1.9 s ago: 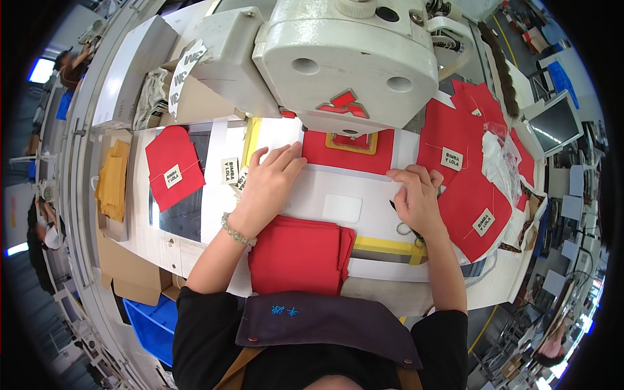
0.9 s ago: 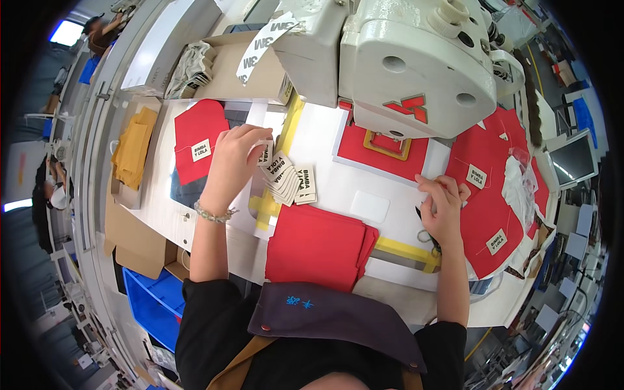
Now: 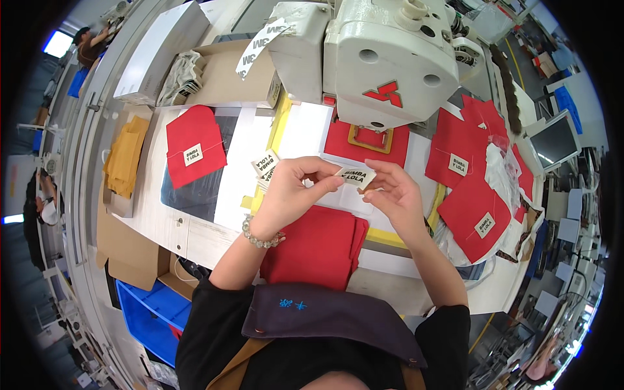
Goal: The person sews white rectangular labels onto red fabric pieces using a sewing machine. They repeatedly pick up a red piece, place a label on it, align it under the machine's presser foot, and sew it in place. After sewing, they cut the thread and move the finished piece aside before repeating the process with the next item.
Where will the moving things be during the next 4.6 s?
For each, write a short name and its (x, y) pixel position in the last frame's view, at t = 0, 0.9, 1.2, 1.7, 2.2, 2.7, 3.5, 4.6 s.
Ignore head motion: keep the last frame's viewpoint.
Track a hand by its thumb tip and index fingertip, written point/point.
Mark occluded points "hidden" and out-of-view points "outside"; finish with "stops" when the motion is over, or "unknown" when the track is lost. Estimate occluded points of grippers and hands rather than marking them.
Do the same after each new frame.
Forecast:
white BIMBA Y LOLA label: (355, 176) (370, 144) (372, 138) (372, 137) (372, 137) (372, 138) (365, 139) (365, 139)
left hand: (336, 182)/(337, 177) (357, 185)/(360, 146) (362, 186)/(363, 144) (369, 184)/(366, 143) (371, 182)/(366, 142) (371, 185)/(365, 144) (350, 171)/(349, 128) (350, 167)/(341, 126)
right hand: (366, 193)/(365, 171) (379, 140)/(375, 138) (380, 132)/(380, 132) (379, 130)/(380, 129) (394, 152)/(388, 143) (389, 168)/(378, 151) (384, 161)/(377, 143) (381, 166)/(370, 142)

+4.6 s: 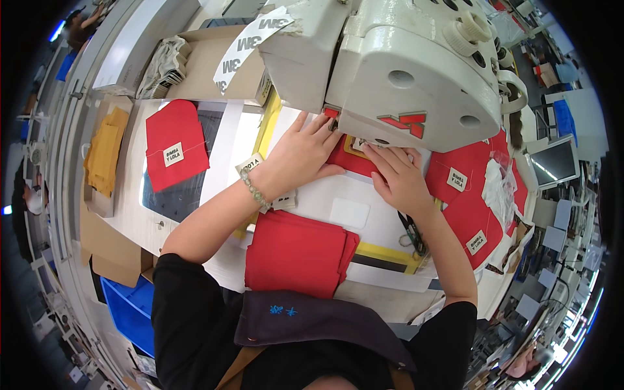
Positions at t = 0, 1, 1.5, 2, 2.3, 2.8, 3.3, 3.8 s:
red fabric piece: (363, 153) (363, 153) (363, 153) (363, 153) (372, 147) (371, 149) (350, 150) (350, 150)
white BIMBA Y LOLA label: (360, 144) (362, 145) (361, 146) (360, 142) (357, 141) (353, 139) stops
left hand: (343, 174)/(337, 128) (345, 176)/(337, 129) (344, 178)/(335, 135) (341, 171)/(336, 126) (342, 159)/(334, 126) (342, 160)/(334, 122) (323, 164)/(318, 116) (323, 161)/(321, 118)
right hand: (375, 174)/(367, 149) (379, 174)/(367, 148) (378, 174)/(364, 150) (380, 167)/(368, 146) (385, 156)/(373, 137) (383, 157)/(372, 139) (379, 182)/(375, 165) (373, 186)/(372, 167)

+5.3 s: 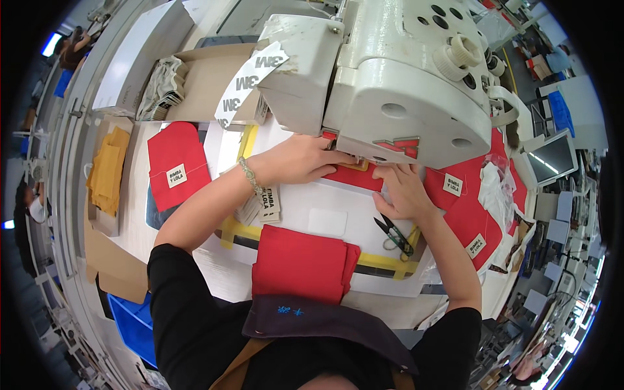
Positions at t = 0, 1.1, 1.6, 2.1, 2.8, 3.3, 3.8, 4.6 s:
left hand: (332, 168)/(348, 160) (334, 169)/(347, 163) (325, 166)/(333, 158) (333, 165)/(347, 161) (338, 168)/(356, 162) (331, 165)/(340, 158) (331, 166)/(347, 160) (326, 153)/(335, 147)

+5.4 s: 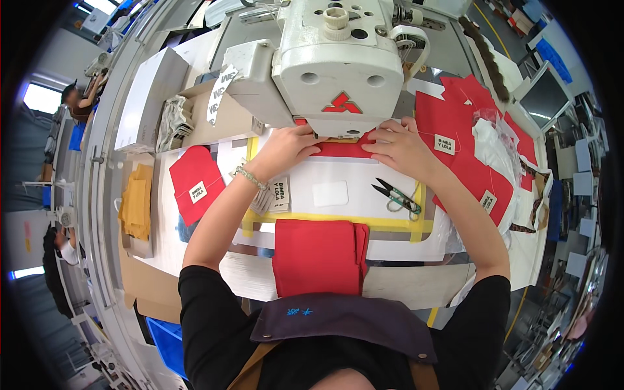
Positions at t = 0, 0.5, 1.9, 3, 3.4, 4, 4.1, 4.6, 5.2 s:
red fabric piece: (341, 144) (356, 146) (351, 168) (295, 187) (286, 183) (286, 154) (251, 155) (207, 184) (207, 184)
white BIMBA Y LOLA label: hidden (356, 143) (352, 172) (304, 195) (295, 195) (280, 157) (254, 157) (209, 197) (209, 197)
black and green thread snips: (398, 197) (398, 197) (407, 203) (354, 165) (344, 160) (411, 180) (416, 184) (420, 205) (424, 209)
thin white backing patch: (330, 193) (330, 193) (330, 193) (330, 193) (330, 193) (330, 193) (330, 193) (330, 193) (349, 207)
left hand: (317, 151)/(325, 138) (323, 166)/(330, 153) (316, 202)/(329, 189) (284, 241)/(293, 232) (274, 214)/(279, 206) (247, 154)/(252, 147) (217, 173)/(218, 173) (206, 201)/(203, 194) (344, 207)/(344, 205)
right hand: (375, 158)/(368, 149) (396, 169)/(391, 164) (402, 207)/(408, 188) (360, 170)/(353, 153) (352, 166)/(345, 152) (405, 183)/(409, 164) (412, 188)/(416, 169) (414, 208)/(422, 189) (384, 222)/(372, 210)

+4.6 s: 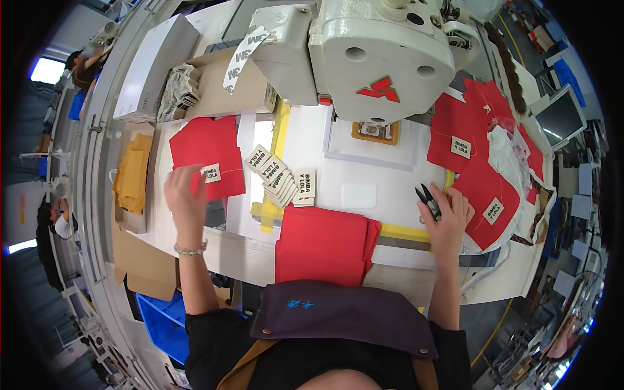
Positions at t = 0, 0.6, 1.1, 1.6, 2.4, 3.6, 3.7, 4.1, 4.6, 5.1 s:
thin white backing patch: (358, 196) (360, 197) (361, 197) (366, 208) (375, 153) hidden hidden hidden hidden (374, 129)
left hand: (206, 177)/(204, 169) (352, 196)/(352, 193) (349, 198)/(350, 195) (359, 204)/(358, 190) (358, 184)/(374, 154) (384, 183)/(384, 136) (384, 182)/(384, 135) (388, 184)/(384, 138) (386, 181)/(382, 140) (332, 231)/(341, 225)
right hand: (422, 205)/(432, 187) (390, 215)/(380, 202) (391, 213)/(384, 203) (375, 212)/(380, 205) (385, 178)/(385, 160) (378, 184)/(382, 152) (378, 184)/(382, 152) (378, 184)/(381, 152) (378, 181)/(380, 156) (387, 167)/(387, 152)

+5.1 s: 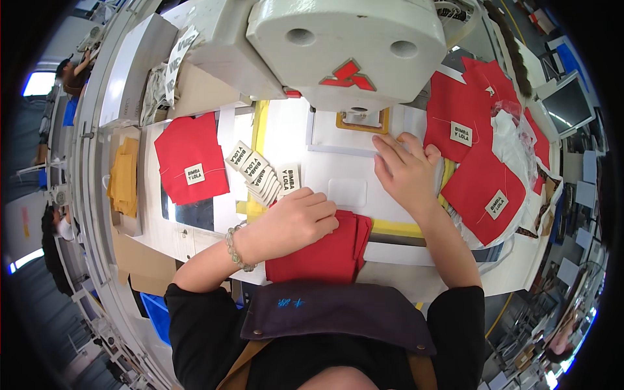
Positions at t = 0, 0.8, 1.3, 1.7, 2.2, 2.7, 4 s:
red fabric piece: (314, 248) (322, 248) (427, 153) (430, 147) (378, 127) (361, 120) (362, 125)
left hand: (321, 228)/(330, 223) (326, 244)/(335, 237) (405, 191)/(422, 169) (381, 174)/(393, 163) (333, 149)/(346, 138) (320, 145)/(320, 128) (312, 150)/(315, 135)
right hand: (380, 157)/(380, 141) (363, 278)/(355, 274) (445, 180)/(462, 140) (443, 176)/(462, 129) (416, 142)/(426, 106) (400, 153)/(394, 140) (419, 160)/(411, 152)

